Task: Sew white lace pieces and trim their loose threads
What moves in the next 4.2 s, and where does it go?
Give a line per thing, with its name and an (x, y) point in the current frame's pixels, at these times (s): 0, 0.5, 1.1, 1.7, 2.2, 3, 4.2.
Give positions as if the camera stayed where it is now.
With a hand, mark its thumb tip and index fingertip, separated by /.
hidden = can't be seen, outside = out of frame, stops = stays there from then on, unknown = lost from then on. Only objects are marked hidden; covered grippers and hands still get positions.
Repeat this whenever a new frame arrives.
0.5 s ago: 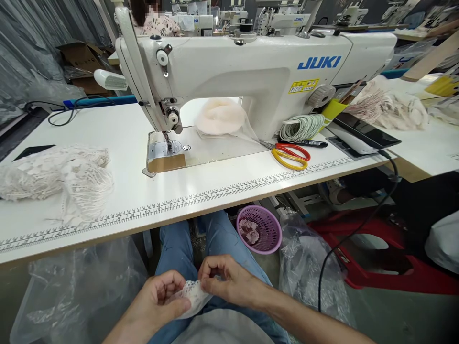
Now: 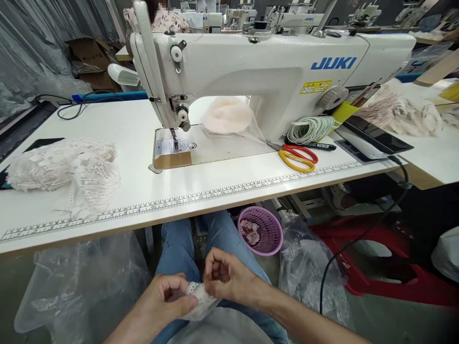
white lace piece with mesh backing: (199, 300) (199, 309) (189, 305) (186, 313) (189, 307) (190, 311) (132, 202)
left hand: (201, 294)/(187, 311) (191, 317)/(184, 322) (186, 314)/(177, 323) (178, 318)/(182, 318) (186, 317)/(183, 315) (186, 317)/(178, 318) (144, 181)/(127, 188)
right hand: (204, 291)/(209, 279) (195, 305)/(202, 303) (192, 297)/(201, 296) (203, 284)/(207, 283) (193, 291)/(200, 287) (189, 310)/(189, 304) (159, 187)/(163, 192)

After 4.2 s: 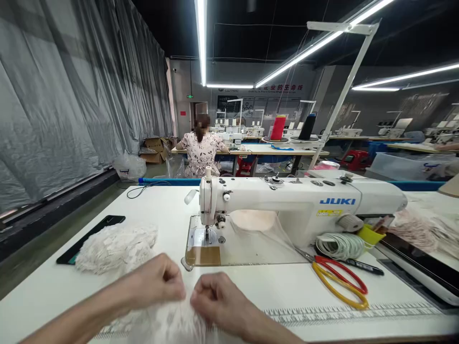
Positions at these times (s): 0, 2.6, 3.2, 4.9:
white lace piece with mesh backing: (169, 322) (204, 251) (207, 249) hidden
white lace piece with mesh backing: (131, 267) (131, 267) (131, 267) (139, 284)
left hand: (185, 297)/(171, 302) (199, 246)/(210, 238) (199, 241)/(202, 238) (135, 262)/(144, 251)
right hand: (193, 302)/(196, 310) (218, 251)/(211, 243) (218, 243)/(215, 245) unknown

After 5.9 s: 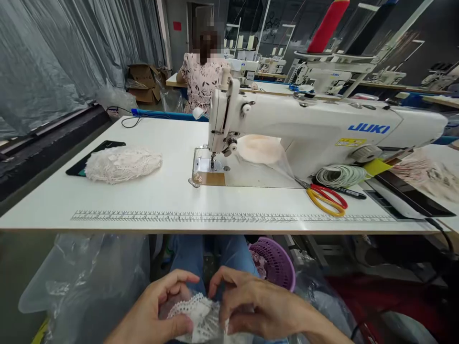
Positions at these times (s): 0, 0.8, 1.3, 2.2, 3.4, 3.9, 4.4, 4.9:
white lace piece with mesh backing: (201, 318) (208, 299) (212, 319) (207, 321) (211, 334) (209, 340) outside (205, 342)
left hand: (196, 319)/(198, 281) (211, 297)/(209, 296) (210, 301)/(217, 301) (210, 316)/(204, 336) (205, 335)/(207, 342) (208, 336)/outside outside (204, 340)/outside
right hand: (224, 334)/(224, 338) outside (220, 305)/(212, 288) (217, 319)/(216, 310) (216, 332)/(216, 328) (214, 338)/(212, 331) (214, 343)/(214, 332) outside/(213, 332)

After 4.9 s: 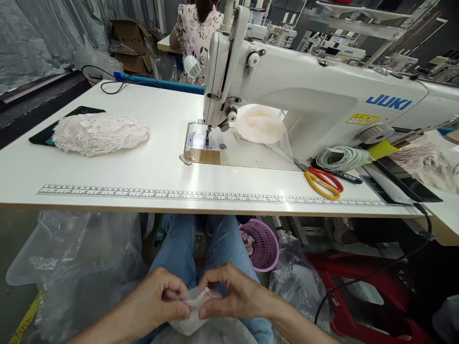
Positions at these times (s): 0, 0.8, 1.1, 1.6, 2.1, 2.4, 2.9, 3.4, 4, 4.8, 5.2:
white lace piece with mesh backing: (192, 311) (190, 313) (192, 312) (187, 311) (179, 312) (189, 306) (185, 310) stops
left hand: (190, 312)/(182, 321) (185, 314)/(187, 313) (181, 319)/(189, 313) (167, 324)/(187, 303) (160, 319)/(181, 309) (184, 323)/(184, 318) (179, 320)/(179, 322) (182, 313)/(172, 317) (186, 310)/(177, 321) (191, 310)/(180, 326) (186, 307)/(187, 315)
right hand: (197, 318)/(199, 305) (206, 310)/(206, 302) (210, 306)/(210, 301) (205, 308)/(207, 303) (199, 311)/(202, 302) (193, 311)/(200, 300) (192, 314)/(192, 304) (193, 314)/(193, 305) (192, 315)/(193, 303) (189, 314)/(192, 303) (192, 306)/(196, 299)

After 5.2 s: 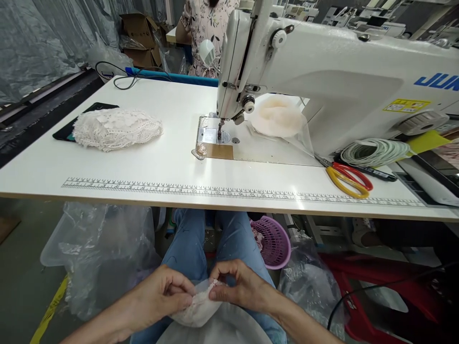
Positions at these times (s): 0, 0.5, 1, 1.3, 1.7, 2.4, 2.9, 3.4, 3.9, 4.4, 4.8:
white lace piece with mesh backing: (198, 305) (198, 305) (200, 305) (199, 305) (198, 305) (197, 305) (197, 301) (199, 302) (197, 301) (195, 292) (192, 288)
left hand: (201, 301)/(202, 308) (199, 301)/(197, 311) (193, 316)/(198, 315) (196, 310)/(200, 312) (196, 307)/(196, 314) (196, 303)/(192, 309) (196, 297)/(189, 304) (199, 298)/(189, 309) (199, 299)/(190, 306) (204, 283)/(187, 286) (192, 276)/(198, 269)
right hand: (207, 301)/(210, 294) (204, 311)/(206, 300) (206, 305)/(208, 300) (201, 306)/(204, 302) (204, 304)/(203, 299) (201, 311)/(206, 301) (207, 298)/(210, 287) (209, 300)/(213, 284) (204, 307)/(211, 287) (213, 279)/(217, 289) (215, 282)/(209, 297)

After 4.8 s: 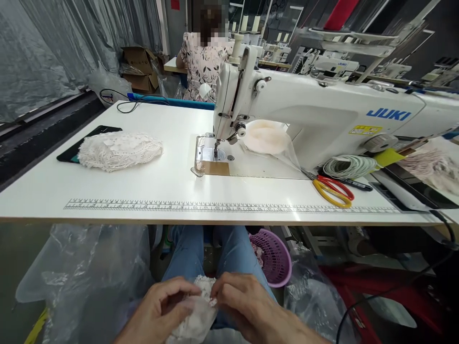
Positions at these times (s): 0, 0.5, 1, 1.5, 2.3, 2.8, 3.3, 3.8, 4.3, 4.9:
white lace piece with mesh backing: hidden (264, 156) (260, 164) stops
white lace piece with mesh backing: (196, 310) (185, 269) (210, 298) (210, 303) (216, 320) (219, 330) (216, 322) (226, 326) (221, 309) (224, 310)
left hand: (196, 296)/(200, 290) (181, 301)/(193, 281) (199, 294)/(206, 266) (213, 290)/(206, 303) (222, 310)/(209, 319) (229, 326)/(212, 330) (226, 310)/(211, 325) (241, 315)/(221, 323) (232, 303)/(221, 310) (227, 292)/(220, 312)
right hand: (220, 301)/(215, 317) (290, 207)/(290, 205) (217, 297)/(212, 302) (224, 312)/(223, 306) (218, 283)/(218, 293) (225, 281)/(223, 289) (268, 269)/(256, 271) (230, 301)/(224, 305) (243, 306)/(232, 288) (242, 319)/(237, 318)

